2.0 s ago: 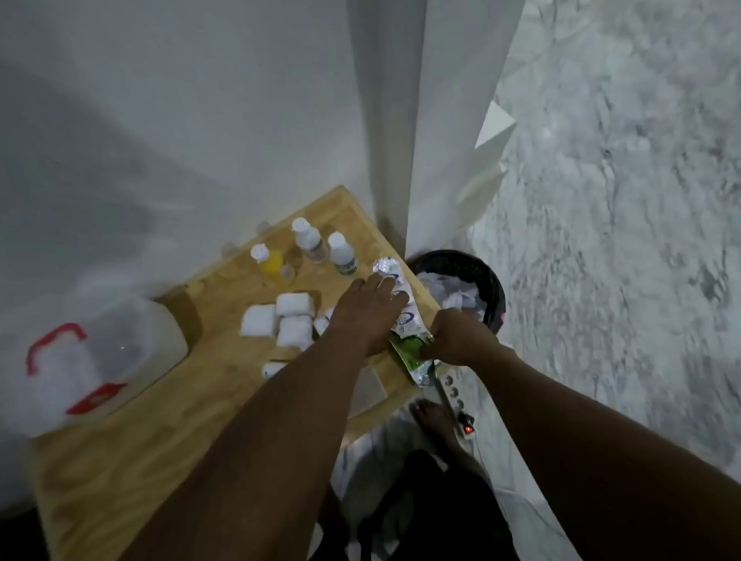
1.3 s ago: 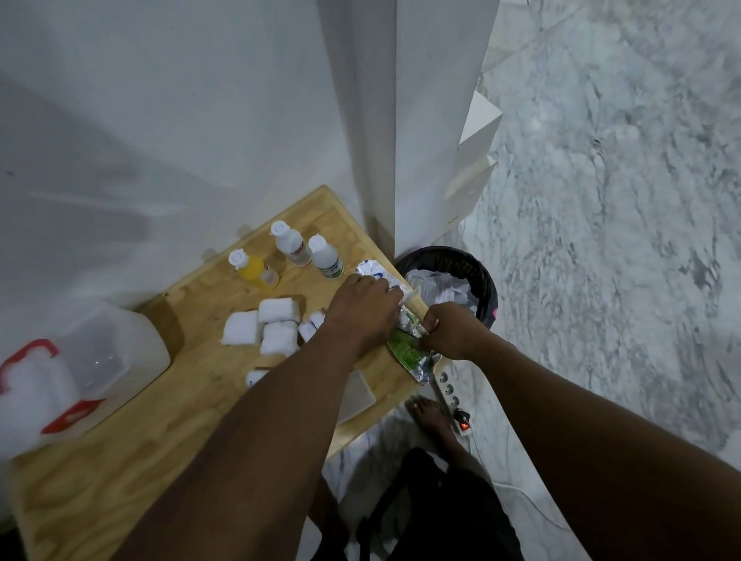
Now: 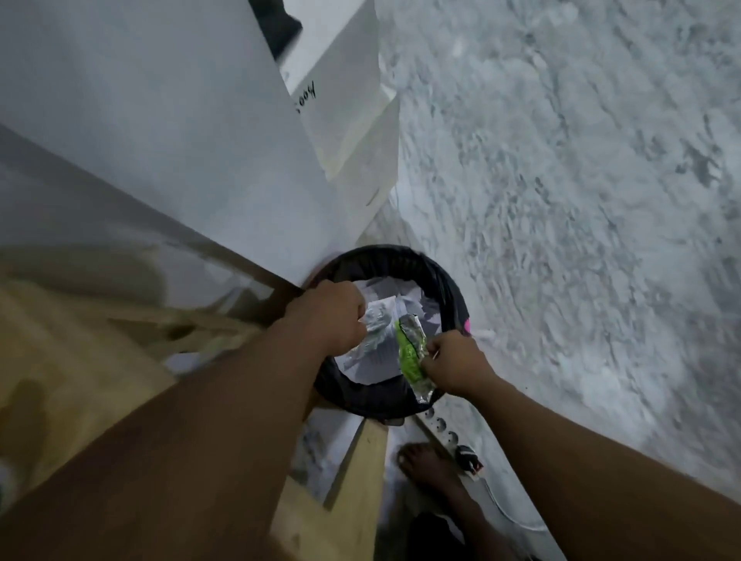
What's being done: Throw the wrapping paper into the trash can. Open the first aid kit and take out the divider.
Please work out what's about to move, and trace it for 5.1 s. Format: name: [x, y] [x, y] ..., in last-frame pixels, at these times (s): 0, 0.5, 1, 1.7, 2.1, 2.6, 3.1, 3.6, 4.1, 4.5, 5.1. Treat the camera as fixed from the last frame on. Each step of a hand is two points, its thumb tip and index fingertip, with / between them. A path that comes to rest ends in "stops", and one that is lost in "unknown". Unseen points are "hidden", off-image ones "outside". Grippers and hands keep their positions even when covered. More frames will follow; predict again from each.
green foil wrapper: [413, 356] [396, 350] [396, 350] hidden hidden hidden hidden hidden hidden hidden hidden
left hand: [356, 323]/[348, 326] [371, 328]/[359, 333] [371, 330]/[364, 325] unknown
right hand: [434, 363]/[445, 358] [421, 358]/[424, 356] [431, 343]/[432, 349] unknown

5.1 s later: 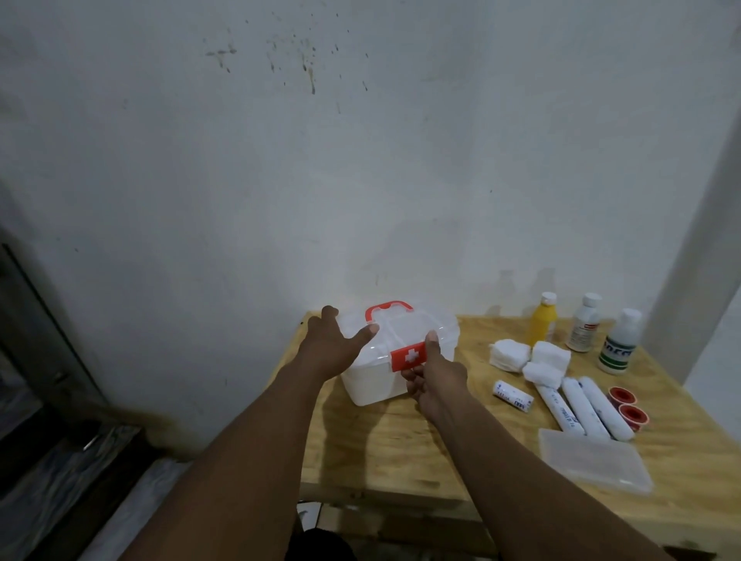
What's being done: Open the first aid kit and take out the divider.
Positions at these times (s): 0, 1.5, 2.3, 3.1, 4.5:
white first aid kit with red latch: [396, 353] [392, 358] [402, 377] [402, 385] [391, 370]
left hand: [376, 324]/[336, 306] [361, 303]/[337, 299] [333, 278]/[331, 310] [336, 321]/[334, 323] [339, 325]/[329, 333]
right hand: [430, 333]/[418, 356] [416, 309]/[410, 342] [436, 272]/[443, 274] [445, 313]/[439, 314] [490, 328]/[490, 337]

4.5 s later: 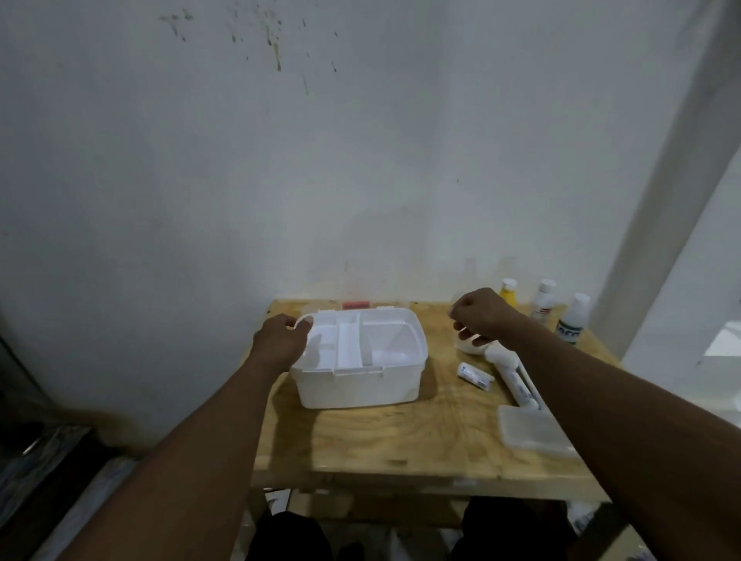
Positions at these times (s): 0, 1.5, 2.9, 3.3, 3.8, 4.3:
white first aid kit with red latch: [360, 356] [378, 372] [363, 353] stops
clear flat plastic divider: [535, 430] [462, 328] [372, 332] hidden hidden hidden
left hand: [308, 313]/[297, 321] [299, 340]/[300, 336] [298, 328]/[303, 331] stops
right hand: [454, 313]/[454, 321] [432, 283]/[454, 269] [382, 314]/[388, 332] [372, 293]/[365, 346] [361, 288]/[352, 331] [380, 287]/[377, 338]

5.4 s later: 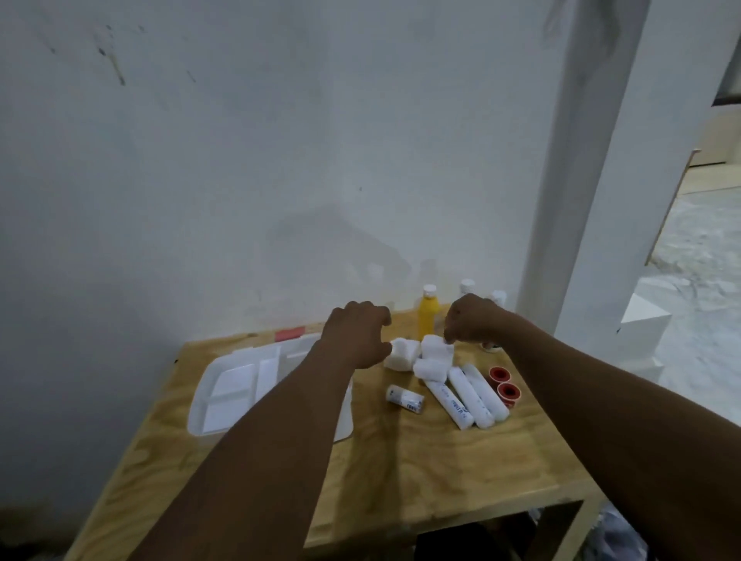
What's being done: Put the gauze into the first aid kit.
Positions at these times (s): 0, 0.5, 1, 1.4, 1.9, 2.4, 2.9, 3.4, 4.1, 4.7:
white gauze pad: [402, 352] [407, 350] [395, 314] [349, 292] [205, 332] [216, 348] [237, 363] [241, 363] [237, 365] [233, 368]
white gauze pad: [437, 348] [437, 343] [433, 318] [400, 294] [262, 340] [227, 405] stops
left hand: [390, 342]/[387, 317] [398, 341]/[403, 330] [386, 310]/[383, 309] [326, 293]/[342, 281] [205, 328]/[187, 322] [212, 340]/[208, 352] [233, 355]/[223, 357] [224, 364]/[223, 360] [252, 335]/[247, 326] [391, 361]/[393, 344]
right hand: [444, 341]/[459, 337] [449, 342]/[452, 339] [445, 316]/[448, 318] [413, 295]/[412, 296] [279, 336]/[278, 331] [233, 399]/[238, 388] [242, 392]/[244, 384] [243, 391]/[243, 381] [289, 350]/[290, 349] [426, 381]/[425, 360]

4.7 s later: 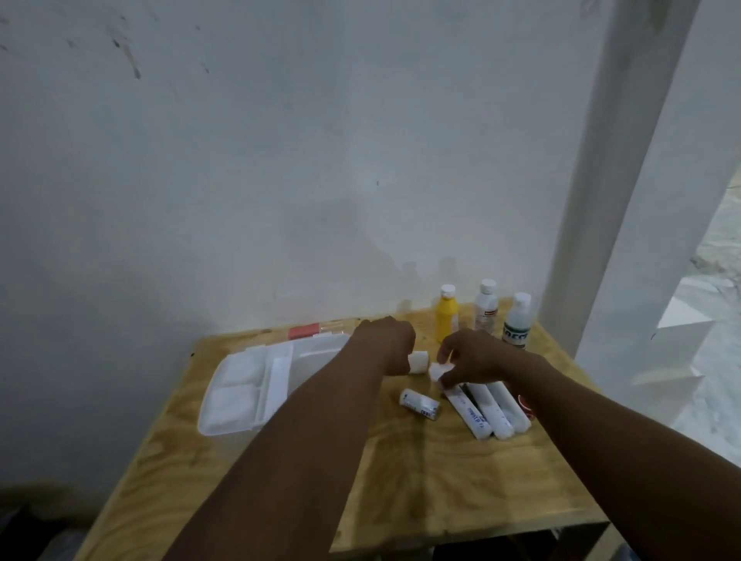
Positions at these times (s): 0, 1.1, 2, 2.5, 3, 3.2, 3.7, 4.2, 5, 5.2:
white gauze pad: [417, 362] [425, 358] [301, 292] [181, 338] [218, 349] [231, 358] [242, 363] stops
white gauze pad: [441, 371] [456, 351] [373, 326] [236, 379] [219, 402] [220, 405] [224, 405] [222, 406] [229, 407] [229, 407]
left hand: [403, 363]/[406, 345] [428, 365]/[414, 351] [309, 295]/[297, 306] [178, 334]/[174, 338] [213, 344]/[206, 350] [223, 345]/[219, 353] [240, 357]/[226, 373] [241, 369]/[205, 378] [252, 333]/[223, 333] [256, 350]/[228, 343]
right hand: [439, 386]/[439, 364] [451, 345]/[459, 334] [375, 310]/[387, 312] [242, 373]/[238, 371] [236, 400]/[244, 391] [233, 401]/[239, 390] [234, 402]/[242, 393] [235, 402]/[238, 396] [273, 350]/[286, 356] [335, 342]/[340, 347]

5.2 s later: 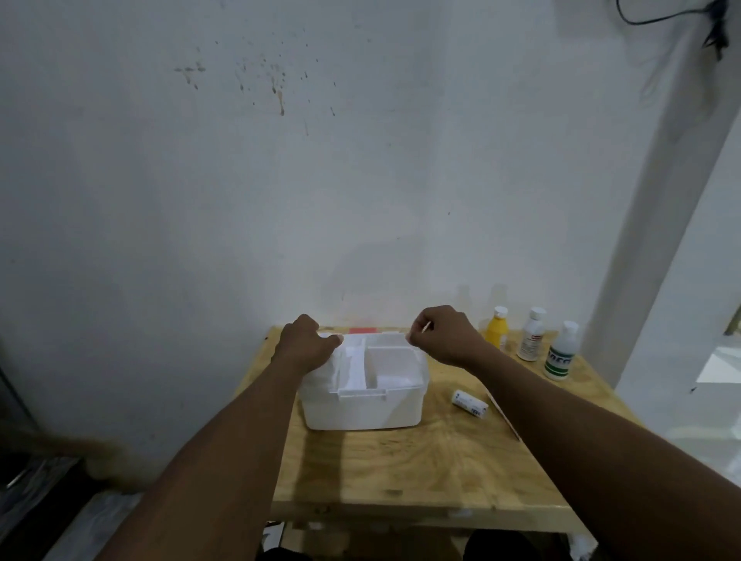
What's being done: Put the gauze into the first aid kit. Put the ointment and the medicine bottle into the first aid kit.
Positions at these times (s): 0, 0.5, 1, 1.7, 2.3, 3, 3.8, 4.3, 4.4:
short white labelled ointment pack: [470, 403] [457, 395] [352, 359] [351, 377] stops
red tape roll: [562, 400] [562, 400] [562, 400] [562, 400] [564, 393] [566, 385] [559, 377] [391, 303] [363, 311]
red tape roll: [571, 417] [571, 417] [571, 417] [571, 417] [573, 417] [574, 417] [579, 397] [426, 320] [388, 324]
left hand: [340, 334]/[314, 327] [335, 333]/[310, 330] [324, 327]/[309, 333] [321, 326]/[307, 332] [401, 305]/[387, 290] [558, 399]/[565, 390] [560, 381]/[554, 374] [398, 307]/[389, 306] [371, 314]/[363, 313]
right hand: [410, 335]/[414, 340] [456, 395]/[452, 382] [346, 341]/[357, 336] [349, 363]/[353, 368] [473, 312]/[470, 317] [574, 411]/[574, 415] [572, 399]/[583, 406] [421, 324]/[432, 328] [383, 326]/[394, 331]

